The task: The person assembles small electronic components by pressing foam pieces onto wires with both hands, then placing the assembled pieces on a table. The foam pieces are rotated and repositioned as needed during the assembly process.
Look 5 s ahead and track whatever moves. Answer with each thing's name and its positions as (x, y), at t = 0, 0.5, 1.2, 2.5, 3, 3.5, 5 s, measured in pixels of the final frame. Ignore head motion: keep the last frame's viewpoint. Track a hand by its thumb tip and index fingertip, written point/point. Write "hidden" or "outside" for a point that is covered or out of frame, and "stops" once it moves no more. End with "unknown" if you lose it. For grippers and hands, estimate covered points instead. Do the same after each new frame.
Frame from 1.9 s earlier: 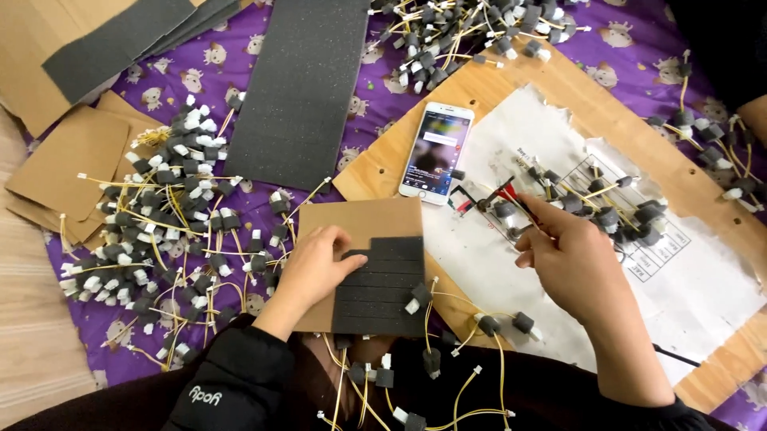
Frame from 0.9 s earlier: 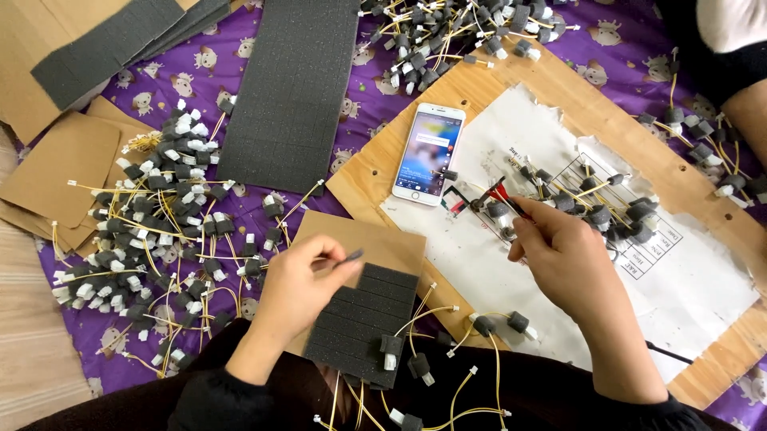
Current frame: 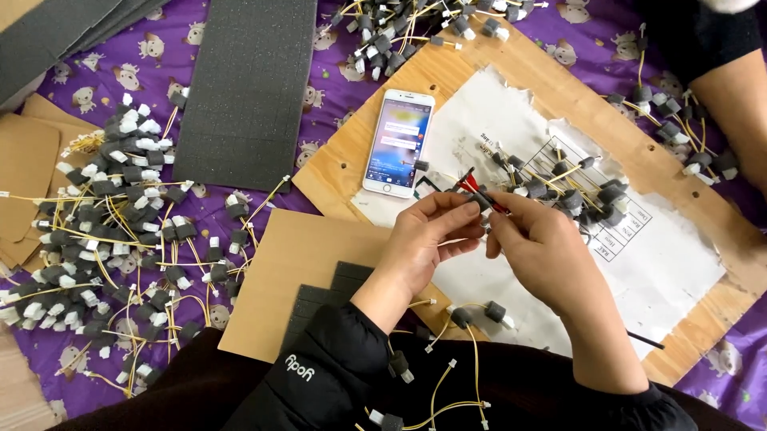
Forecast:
small gray foam piece: (479, 201) (487, 197) (440, 247) hidden hidden hidden hidden
yellow wire with white connectors: (484, 210) (490, 203) (444, 241) (488, 273) hidden hidden hidden
yellow wire with white connectors: hidden hidden hidden hidden (419, 350) (492, 195) (546, 196)
left hand: (476, 207)/(467, 204) (465, 193)/(470, 237) (440, 253)/(449, 221) (460, 268)/(478, 258) (440, 314)/(461, 288) (482, 155)/(475, 155) (335, 241)/(325, 239)
right hand: (499, 224)/(485, 208) (514, 209)/(508, 203) (465, 251)/(463, 248) (473, 251)/(462, 268) (544, 212)/(538, 180) (498, 202)/(497, 162) (525, 191)/(521, 171)

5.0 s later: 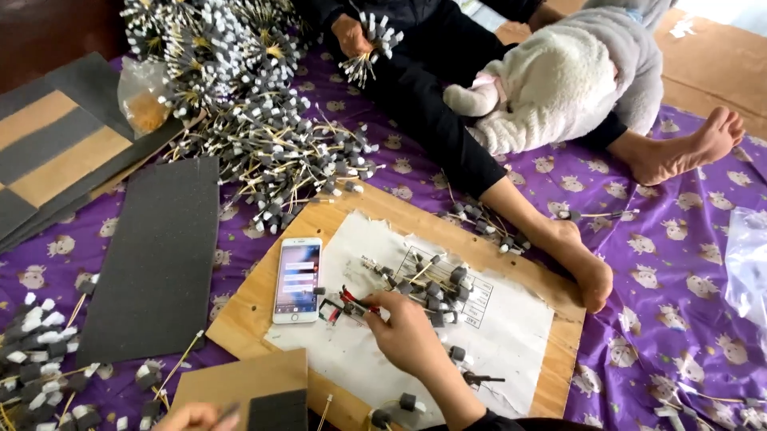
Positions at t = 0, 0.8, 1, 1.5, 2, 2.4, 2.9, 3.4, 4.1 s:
small gray foam piece: (228, 414) (356, 332) (353, 330) (354, 331) (322, 356) (322, 350) (328, 370) (340, 364) hidden
yellow wire with white connectors: (352, 310) (352, 310) (343, 342) (330, 343) (289, 369) (288, 367) (286, 383) (309, 378) hidden
left hand: (232, 417)/(222, 418) (351, 337)/(350, 338) (350, 338)/(349, 338) (350, 338)/(354, 355) (304, 329)/(324, 343) (316, 348)/(321, 328) (316, 377)/(321, 337) (317, 385)/(322, 373) (326, 326)/(327, 326)
right hand: (371, 317)/(368, 303) (370, 341)/(366, 331) (370, 341)/(365, 332) (367, 335)/(365, 327) (342, 360)/(340, 359) (340, 361)/(333, 361) (344, 371)/(342, 380) (359, 357)/(354, 360) (348, 355)/(335, 326)

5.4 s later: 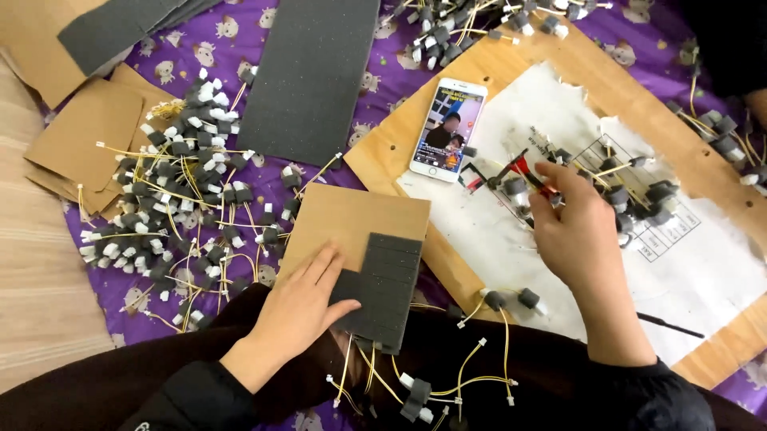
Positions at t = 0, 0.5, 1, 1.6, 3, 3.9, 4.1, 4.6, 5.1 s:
small gray foam piece: hidden hidden (337, 301) (514, 205) (527, 182) (514, 201) (506, 199) (501, 193) (509, 214)
yellow wire with white connectors: (518, 190) (518, 190) (518, 190) (518, 190) (538, 190) (527, 201) (520, 201) (514, 197) (525, 214)
left hand: (356, 302)/(338, 258) (353, 305)/(332, 264) (347, 303)/(329, 293) (506, 211)/(495, 211) (491, 160)/(525, 208) (501, 183)/(522, 190) (504, 212)/(520, 158) (466, 149)/(503, 127) (507, 230)/(543, 147)
right hand: (537, 200)/(541, 167) (532, 205)/(533, 173) (537, 206)/(538, 172) (538, 206)/(534, 190) (555, 186)/(553, 182) (532, 208)/(533, 202) (529, 208)/(532, 203) (524, 207)/(523, 198) (528, 221)/(520, 224)

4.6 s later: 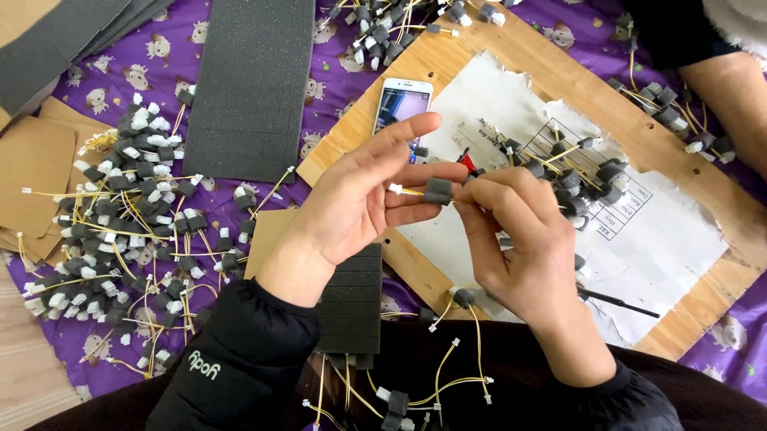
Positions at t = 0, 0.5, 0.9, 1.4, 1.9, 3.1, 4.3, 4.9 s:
small gray foam piece: (439, 190) (449, 212) (451, 212) hidden hidden hidden hidden hidden
small gray foam piece: hidden hidden hidden hidden hidden hidden (305, 314) (380, 224)
yellow wire with white connectors: (449, 195) (461, 212) (465, 212) (474, 209) hidden hidden hidden hidden
yellow wire with white connectors: (464, 298) (464, 298) (464, 298) (464, 298) (477, 293) (478, 182) (457, 191) (457, 191)
left hand: (397, 148)/(434, 120) (448, 228)/(467, 142) (465, 242)/(462, 157) (463, 211)/(467, 202) (450, 306)/(454, 293) (455, 146)/(455, 158) (309, 323)/(294, 308) (369, 240)/(370, 225)
right hand: (464, 202)/(460, 194) (471, 215)/(464, 219) (476, 215)/(472, 217) (475, 210)/(472, 212) (520, 191)/(508, 163) (508, 198)/(492, 158) (477, 194)/(477, 188) (482, 192)/(488, 180)

